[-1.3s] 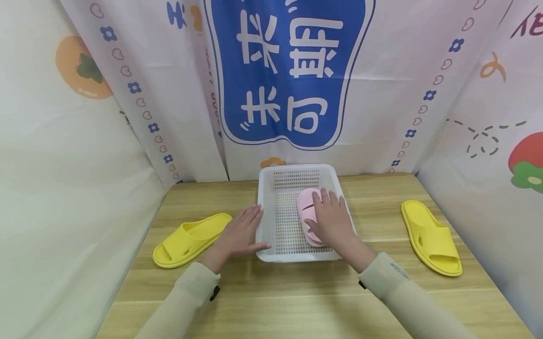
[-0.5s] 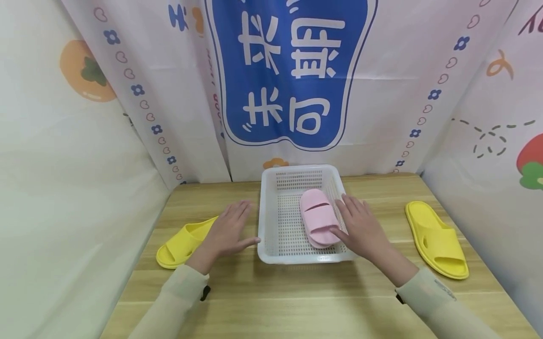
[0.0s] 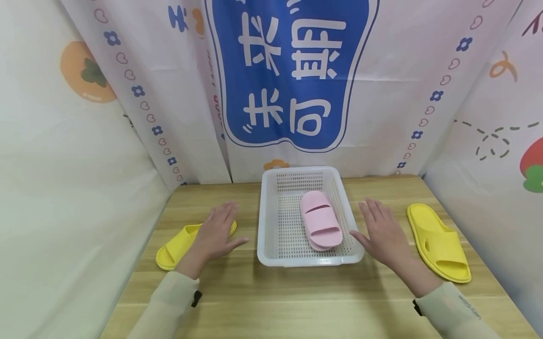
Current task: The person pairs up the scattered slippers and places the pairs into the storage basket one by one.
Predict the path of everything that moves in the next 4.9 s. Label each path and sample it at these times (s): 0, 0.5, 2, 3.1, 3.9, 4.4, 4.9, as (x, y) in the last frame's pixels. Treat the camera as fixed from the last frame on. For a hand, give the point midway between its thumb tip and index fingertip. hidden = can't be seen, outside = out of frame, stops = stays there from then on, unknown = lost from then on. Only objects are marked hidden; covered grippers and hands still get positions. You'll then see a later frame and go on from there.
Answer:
left hand: (236, 222) (222, 221) (191, 235) (191, 240) stops
right hand: (349, 218) (374, 219) (423, 233) (427, 237) stops

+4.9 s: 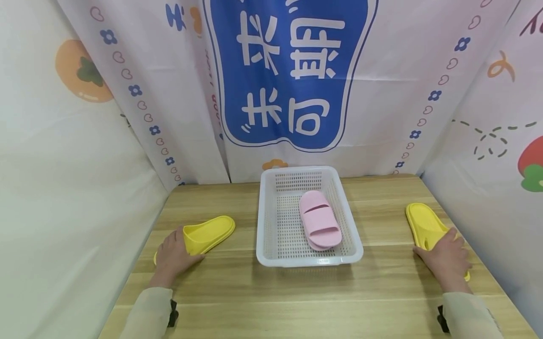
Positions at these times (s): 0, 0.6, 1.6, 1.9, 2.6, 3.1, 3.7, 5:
yellow slipper: (195, 240) (195, 239) (195, 231) (195, 228) (199, 217) (204, 211) (217, 205) (245, 202)
yellow slipper: (436, 240) (439, 239) (442, 228) (441, 224) (439, 212) (436, 207) (427, 199) (388, 197)
left hand: (186, 241) (187, 239) (186, 233) (186, 230) (189, 222) (194, 216) (206, 208) (234, 204)
right hand: (426, 240) (429, 238) (432, 229) (432, 225) (430, 219) (427, 215) (421, 209) (387, 207)

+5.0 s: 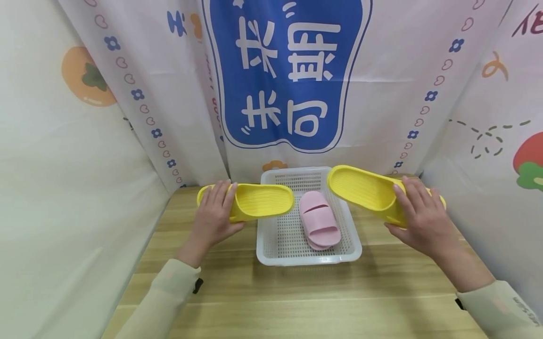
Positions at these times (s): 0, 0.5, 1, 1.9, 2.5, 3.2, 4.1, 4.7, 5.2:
yellow slipper: (245, 202) (253, 203) (259, 203) (271, 206) (275, 209) (277, 211) (279, 215) (282, 217) (283, 217)
yellow slipper: (384, 195) (370, 198) (358, 202) (341, 213) (336, 215) (332, 216) (331, 218) (327, 221) (326, 221)
left hand: (234, 204) (242, 205) (248, 205) (260, 208) (265, 211) (269, 214) (274, 217) (279, 219) (280, 220)
right hand: (384, 205) (370, 207) (358, 211) (341, 220) (336, 223) (332, 224) (330, 225) (326, 227) (324, 227)

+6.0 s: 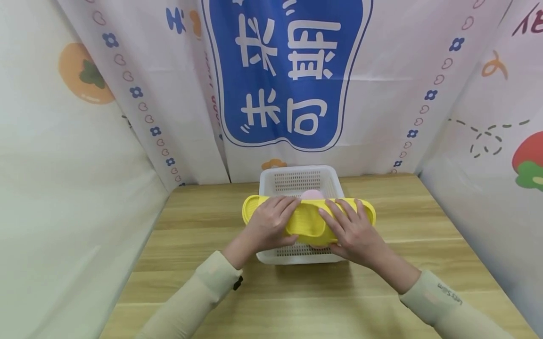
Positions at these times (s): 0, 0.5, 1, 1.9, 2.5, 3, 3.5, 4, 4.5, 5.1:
yellow slipper: (286, 217) (285, 218) (285, 219) (282, 216) (282, 218) (281, 216) (282, 214) (284, 209) (284, 204) (287, 191)
yellow slipper: (321, 220) (323, 221) (323, 223) (321, 228) (320, 232) (319, 232) (319, 230) (322, 227) (322, 223) (322, 214)
left hand: (292, 217) (288, 222) (285, 223) (282, 221) (283, 223) (282, 222) (281, 220) (282, 216) (278, 214) (265, 218)
right hand: (316, 225) (320, 227) (320, 228) (321, 243) (321, 245) (319, 247) (318, 243) (319, 240) (321, 236) (324, 228)

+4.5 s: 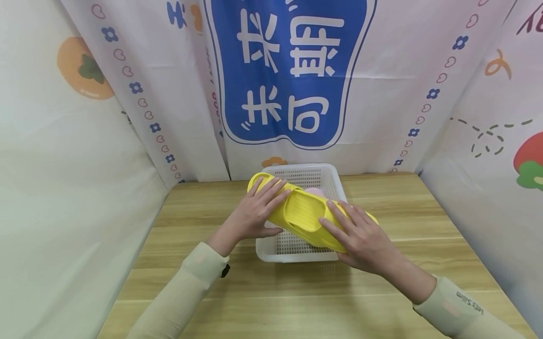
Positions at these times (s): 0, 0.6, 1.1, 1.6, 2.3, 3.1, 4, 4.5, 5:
yellow slipper: (285, 202) (288, 189) (295, 181) (298, 180) (296, 185) (289, 190) (287, 199) stops
yellow slipper: (323, 221) (323, 213) (323, 206) (320, 204) (308, 205) (295, 209) (293, 219) stops
left hand: (279, 212) (266, 216) (261, 221) (258, 226) unknown
right hand: (322, 234) (325, 227) (323, 219) (311, 214) (299, 207) (281, 208) (274, 218) (272, 220) (271, 222)

